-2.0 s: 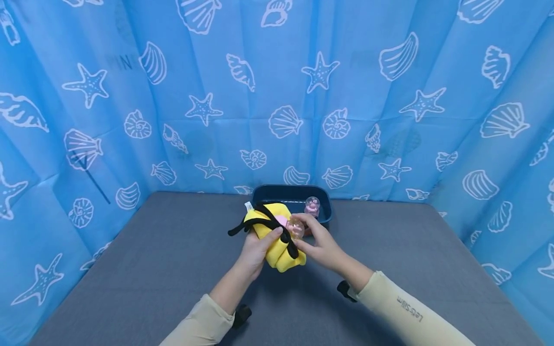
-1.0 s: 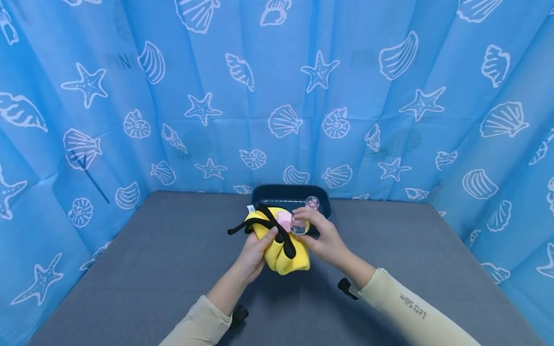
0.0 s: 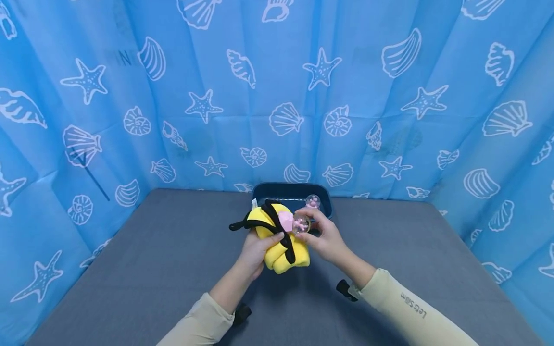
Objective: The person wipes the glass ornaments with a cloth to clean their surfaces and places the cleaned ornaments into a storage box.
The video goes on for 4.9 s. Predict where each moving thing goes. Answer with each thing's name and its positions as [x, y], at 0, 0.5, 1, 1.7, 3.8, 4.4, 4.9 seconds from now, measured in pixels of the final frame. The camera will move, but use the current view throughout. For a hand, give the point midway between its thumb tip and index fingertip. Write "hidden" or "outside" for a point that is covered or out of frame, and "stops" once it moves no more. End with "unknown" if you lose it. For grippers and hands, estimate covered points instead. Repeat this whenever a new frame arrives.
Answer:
snow globe with pink base: [295, 223] [300, 220] [300, 220] [297, 224] [297, 225] [298, 225] [295, 235]
left hand: [283, 226] [273, 218] [257, 216] [286, 225] unknown
right hand: [301, 223] [307, 223] [307, 222] [299, 228] [305, 222] [300, 227] [296, 237]

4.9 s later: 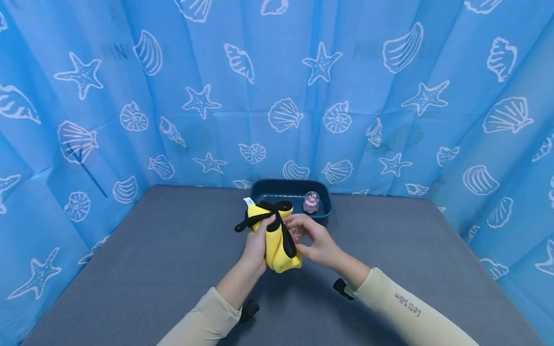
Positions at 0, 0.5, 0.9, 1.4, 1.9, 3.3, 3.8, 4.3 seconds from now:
snow globe with pink base: [294, 233] [294, 223] [296, 227] [296, 218] [296, 219] [298, 227] [299, 223] [294, 225]
right hand: [294, 235] [301, 223] [300, 227] [305, 217] [306, 215] [308, 217] [302, 222] [301, 219]

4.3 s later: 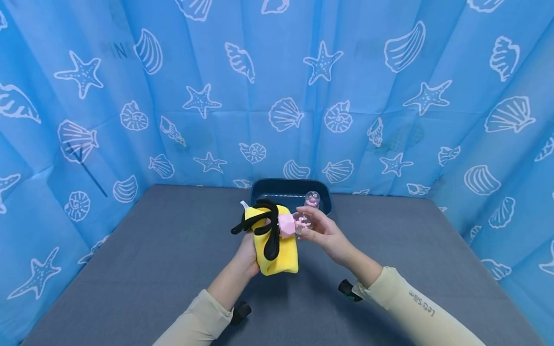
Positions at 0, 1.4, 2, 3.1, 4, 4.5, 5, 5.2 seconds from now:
yellow cloth with black trim: [273, 239] [254, 243] [252, 246] [249, 252] [245, 248] stops
snow globe with pink base: [294, 225] [299, 194] [294, 188] [290, 192] [291, 199] stops
left hand: [278, 218] [256, 223] [255, 226] [250, 231] stops
right hand: [301, 219] [306, 185] [300, 181] [295, 188] [296, 195] stops

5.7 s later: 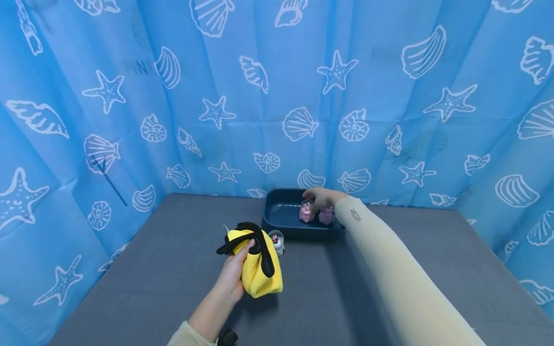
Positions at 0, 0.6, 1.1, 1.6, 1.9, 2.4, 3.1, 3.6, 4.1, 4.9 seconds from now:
yellow cloth with black trim: [257, 260] [250, 258] [240, 258] [228, 260] stops
left hand: [258, 239] [253, 238] [239, 239] [228, 240] [225, 241] [222, 243] stops
right hand: [312, 205] [326, 187] [347, 189] [342, 213] [335, 219] [306, 236] [290, 240] [285, 240] [280, 241] [288, 240]

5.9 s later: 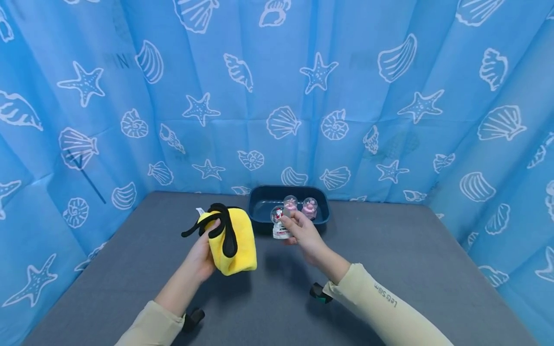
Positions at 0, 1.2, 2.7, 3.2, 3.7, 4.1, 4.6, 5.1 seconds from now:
yellow cloth with black trim: [230, 239] [260, 225] hidden [271, 234] [275, 235] [278, 235] [272, 241] [271, 239]
snow globe with white base: [280, 222] [292, 214] [286, 221] [288, 221] [289, 217] [296, 226] [292, 229] [291, 227]
left hand: [227, 222] [262, 207] unknown
right hand: [287, 218] [299, 214] [291, 221] [292, 221] [295, 218] [298, 222] [294, 229] [293, 225]

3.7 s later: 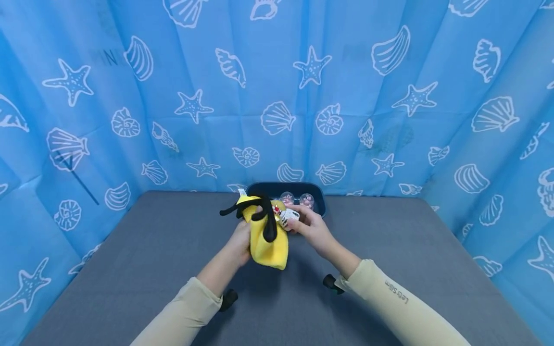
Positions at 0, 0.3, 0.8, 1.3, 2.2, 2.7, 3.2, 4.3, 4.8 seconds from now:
yellow cloth with black trim: [272, 232] [274, 232] [269, 238] [268, 236] [265, 235] [270, 234] [260, 235] [264, 238] [272, 240]
snow globe with white base: [285, 214] [292, 223] [288, 226] [288, 224] [284, 228] [285, 219] [283, 220] [286, 224] [288, 227]
right hand: [291, 214] [295, 219] [290, 225] [289, 222] [283, 229] [288, 219] [289, 218] [290, 221] [289, 228]

